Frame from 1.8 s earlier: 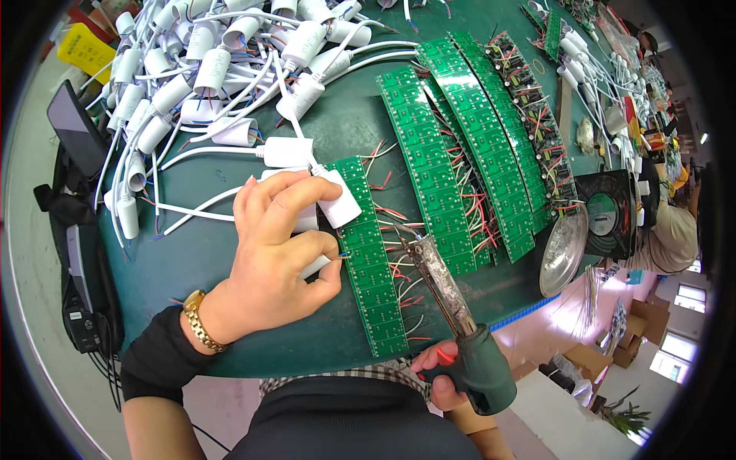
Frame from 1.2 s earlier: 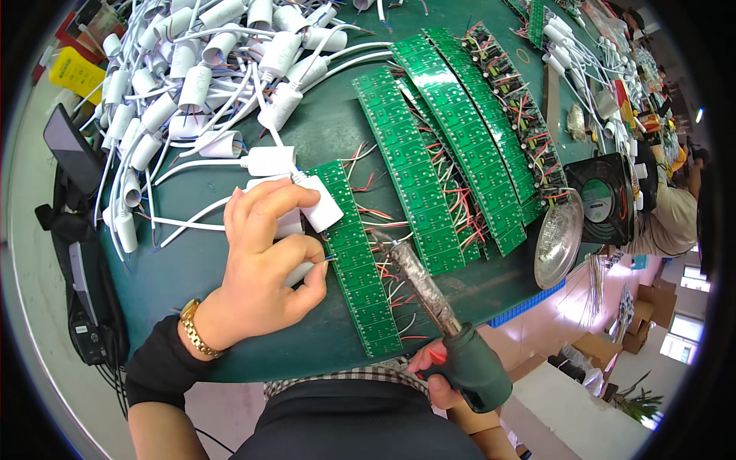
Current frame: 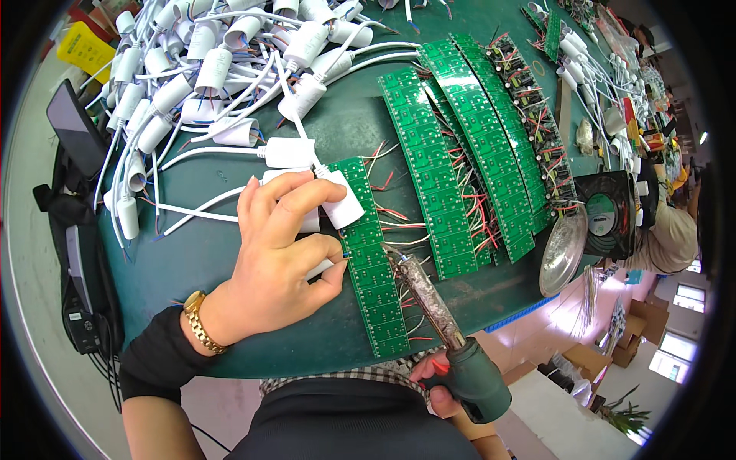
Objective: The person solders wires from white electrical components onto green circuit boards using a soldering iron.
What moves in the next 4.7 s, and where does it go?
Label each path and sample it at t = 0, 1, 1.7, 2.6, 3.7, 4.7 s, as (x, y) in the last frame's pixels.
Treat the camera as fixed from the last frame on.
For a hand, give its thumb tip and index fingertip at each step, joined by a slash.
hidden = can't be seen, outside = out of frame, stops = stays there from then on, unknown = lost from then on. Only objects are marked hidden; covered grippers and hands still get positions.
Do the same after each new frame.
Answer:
green soldering gun: (460, 347) (496, 295) (489, 296) (488, 342) (427, 355) (459, 355)
white lamp socket with cable: (317, 268) (318, 263) (306, 245) stops
white lamp socket with cable: hidden hidden (206, 49) (328, 303) (333, 300) (324, 307)
left hand: (324, 265)/(325, 261) (298, 278)/(329, 231) (218, 67)/(237, 34) (332, 285)/(336, 284) (333, 280)/(342, 276) (334, 285)/(338, 285)
right hand: (424, 385)/(424, 367) (459, 369)/(455, 312) (457, 361)/(455, 312) (444, 400)/(459, 355) (406, 388)/(410, 362) (422, 398)/(425, 371)

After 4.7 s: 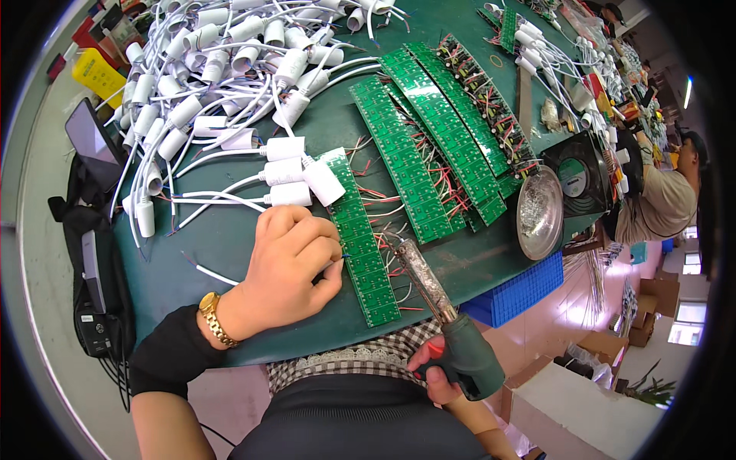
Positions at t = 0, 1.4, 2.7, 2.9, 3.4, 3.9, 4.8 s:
green soldering gun: (457, 328) (444, 332) (478, 273) (484, 274) (504, 291) (518, 327) (455, 342)
white lamp socket with cable: (320, 274) (329, 269) (320, 258) (359, 226) (351, 220) stops
white lamp socket with cable: hidden hidden hidden hidden (248, 21) (264, 97) (322, 275)
left hand: (329, 265)/(332, 258) (330, 257)/(333, 254) (301, 271)/(310, 239) (351, 211)/(368, 183) (252, 28)/(235, 12) (215, 211)/(224, 177) (328, 270)/(329, 268)
right hand: (426, 373)/(427, 349) (413, 375)/(414, 350) (479, 334)/(435, 286) (482, 335)/(445, 287) (487, 339)/(470, 300) (484, 378)/(481, 333) (431, 392)/(429, 348)

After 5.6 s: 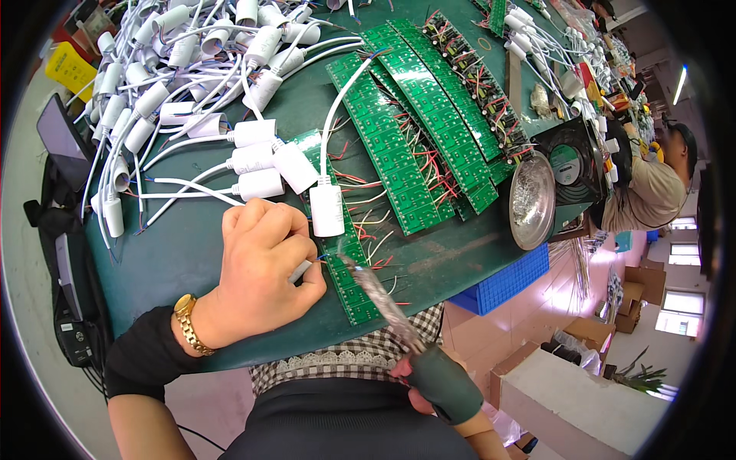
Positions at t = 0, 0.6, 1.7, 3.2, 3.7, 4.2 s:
green soldering gun: (425, 358) (435, 347) (444, 338) (419, 348) (448, 327) (483, 288)
right hand: (395, 388)/(395, 367) (407, 388)/(401, 362) (418, 394)/(411, 348) (405, 382)/(399, 366) (434, 386)/(416, 336) (448, 339)/(443, 295)

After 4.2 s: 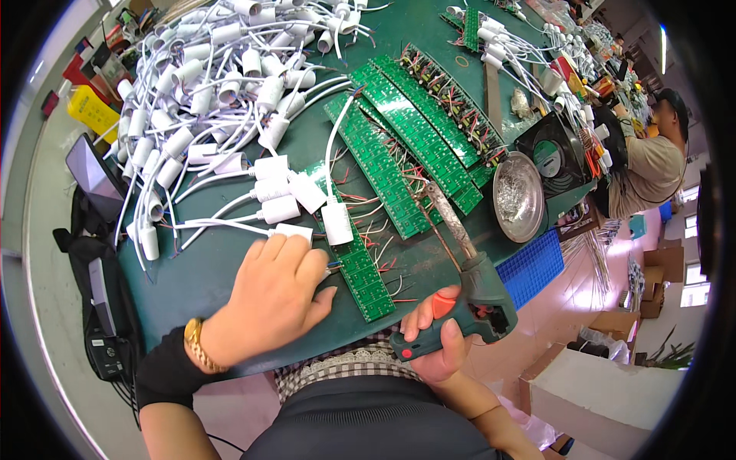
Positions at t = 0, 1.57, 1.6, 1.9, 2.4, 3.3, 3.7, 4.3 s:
green soldering gun: (477, 278) (437, 300) (436, 299) (433, 300) (434, 302) (439, 325) (435, 352) (435, 347)
white lamp socket with cable: hidden (139, 74) (125, 75) (133, 94) (170, 149) (316, 300) stops
left hand: (319, 285)/(315, 267) (138, 75)/(124, 66) (122, 72)/(113, 67) (136, 100)/(127, 83) (214, 53)/(228, 34) (325, 291)/(321, 294) stops
right hand: (451, 327)/(443, 290) (409, 347)/(394, 303) (407, 348)/(393, 304) (405, 350)/(393, 307) (403, 347)/(394, 307) (407, 375)/(409, 330) (416, 394)/(415, 357) (416, 393)/(413, 359)

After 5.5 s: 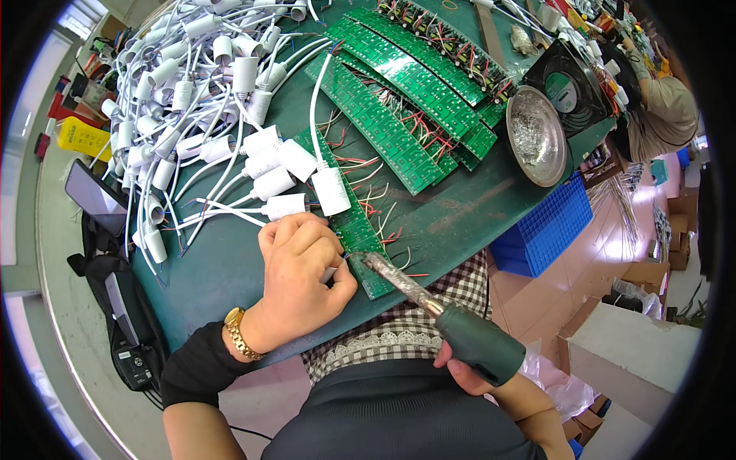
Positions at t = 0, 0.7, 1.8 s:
green soldering gun: (454, 322) (464, 321) (472, 283)
white lamp socket with cable: (328, 275) (329, 275) (325, 306)
left hand: (335, 265)/(331, 270) (333, 266)/(332, 269) (339, 305)/(338, 303)
right hand: (444, 364)/(440, 345) (445, 366)/(442, 335) (442, 339)/(438, 301)

